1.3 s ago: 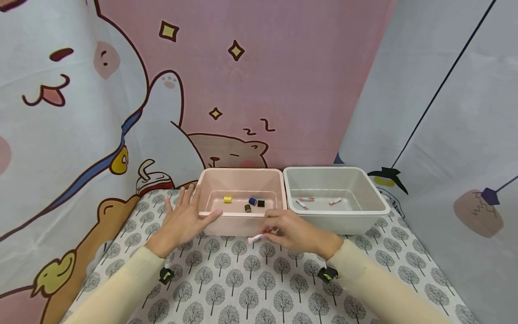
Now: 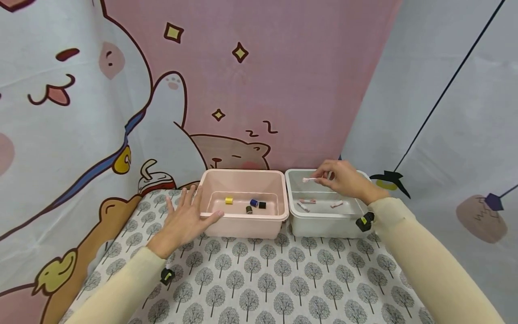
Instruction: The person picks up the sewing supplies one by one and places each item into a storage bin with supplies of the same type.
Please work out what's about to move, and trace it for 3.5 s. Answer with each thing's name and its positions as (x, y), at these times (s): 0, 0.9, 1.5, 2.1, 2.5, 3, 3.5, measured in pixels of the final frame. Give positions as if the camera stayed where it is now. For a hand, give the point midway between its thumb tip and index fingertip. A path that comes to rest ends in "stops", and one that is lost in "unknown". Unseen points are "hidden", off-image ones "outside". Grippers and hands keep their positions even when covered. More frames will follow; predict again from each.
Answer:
small pink and white stick-shaped sewing tool: (312, 179) (320, 171) (320, 201) stops
right hand: (320, 181) (332, 173) (332, 172) (329, 174) (325, 179) (321, 189) (317, 202)

